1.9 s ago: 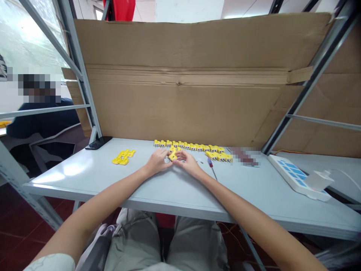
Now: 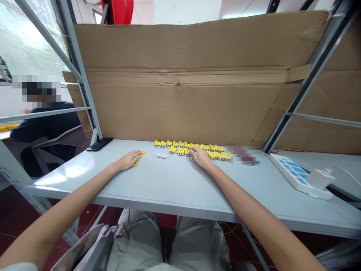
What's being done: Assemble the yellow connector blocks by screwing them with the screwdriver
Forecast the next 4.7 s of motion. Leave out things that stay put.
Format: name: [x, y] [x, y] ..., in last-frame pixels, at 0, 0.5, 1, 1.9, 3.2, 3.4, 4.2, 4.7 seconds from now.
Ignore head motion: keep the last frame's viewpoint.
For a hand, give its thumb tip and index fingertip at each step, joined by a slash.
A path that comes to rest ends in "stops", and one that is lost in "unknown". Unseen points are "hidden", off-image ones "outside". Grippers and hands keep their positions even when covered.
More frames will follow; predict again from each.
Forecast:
bunch of yellow plastic covers: [138, 157] [152, 156] [148, 156] stops
left hand: [139, 157]/[142, 153] [156, 160]/[152, 160] [184, 167]/[187, 166] [175, 164]/[175, 162] [179, 165]/[180, 162] [179, 162]/[180, 163] [180, 159]/[180, 158] [182, 163]/[181, 161]
right hand: [191, 151]/[187, 150] [191, 150]/[187, 150] [188, 158]/[183, 159] [181, 164]/[179, 163] [180, 167]/[178, 163] [180, 167]/[178, 163] [180, 163]/[178, 159] [198, 154]/[195, 155]

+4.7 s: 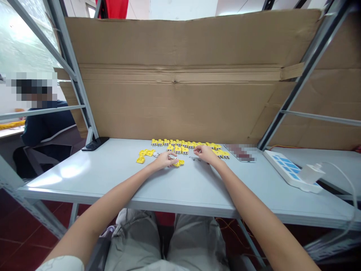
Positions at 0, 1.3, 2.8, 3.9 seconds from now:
small white connector insert: [174, 157] [176, 162] [176, 160] [178, 164]
left hand: [179, 160]/[178, 159] [179, 166]/[180, 163] [179, 158]/[179, 158] [180, 168]/[183, 163]
right hand: [195, 152]/[192, 153] [197, 157]/[195, 159] [181, 160]/[182, 162] [183, 163]/[184, 165]

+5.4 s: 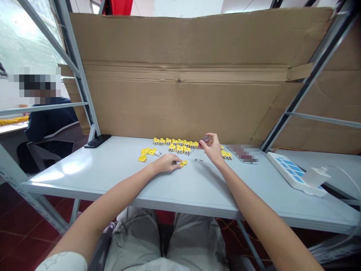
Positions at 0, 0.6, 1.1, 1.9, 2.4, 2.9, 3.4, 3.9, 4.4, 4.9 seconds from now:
red and blue screwdriver: [200, 145] [195, 147] [195, 147] [194, 147] [193, 148] [195, 147] stops
right hand: [199, 139]/[205, 135] [195, 142]/[200, 137] [194, 142]/[199, 137] [192, 143]/[197, 139] [191, 144]/[196, 140] [193, 142]/[199, 137] [195, 143]/[201, 139] [195, 145]/[201, 142] stops

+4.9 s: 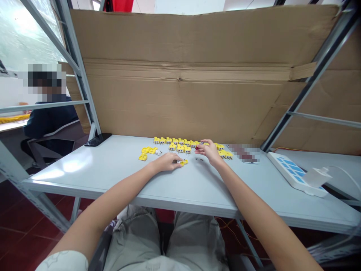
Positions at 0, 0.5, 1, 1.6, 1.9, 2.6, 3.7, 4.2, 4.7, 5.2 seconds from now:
red and blue screwdriver: [197, 149] [197, 150] [198, 150] [197, 148] [196, 147] [193, 147] stops
right hand: [197, 146]/[202, 141] [197, 146]/[201, 142] [197, 146]/[202, 142] [197, 143]/[202, 138] [196, 141]/[200, 136] [191, 143]/[194, 136] [191, 141]/[191, 135] [190, 142]/[191, 136] [189, 142]/[191, 137] [194, 139]/[191, 135]

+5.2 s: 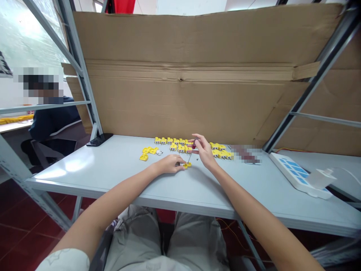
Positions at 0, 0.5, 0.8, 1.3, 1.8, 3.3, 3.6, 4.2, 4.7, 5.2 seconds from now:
red and blue screwdriver: [193, 148] [193, 149] [193, 149] [192, 149] [193, 148] [200, 160] hidden hidden hidden hidden
right hand: [195, 139]/[192, 136] [191, 142]/[192, 137] [192, 141]/[192, 137] [191, 142]/[192, 137] [192, 141]/[192, 137] [193, 159]/[190, 157] [187, 161]/[184, 163] stops

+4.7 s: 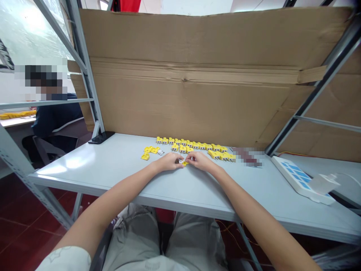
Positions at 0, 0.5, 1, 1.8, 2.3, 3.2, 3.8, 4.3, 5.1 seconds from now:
red and blue screwdriver: hidden hidden [199, 159] [193, 147] [190, 148] [193, 149] stops
right hand: [187, 161]/[186, 163] [187, 161]/[187, 164] [195, 160]/[192, 157] [194, 143]/[196, 136] [190, 146]/[188, 137] [194, 142]/[193, 138] [193, 142]/[191, 139] stops

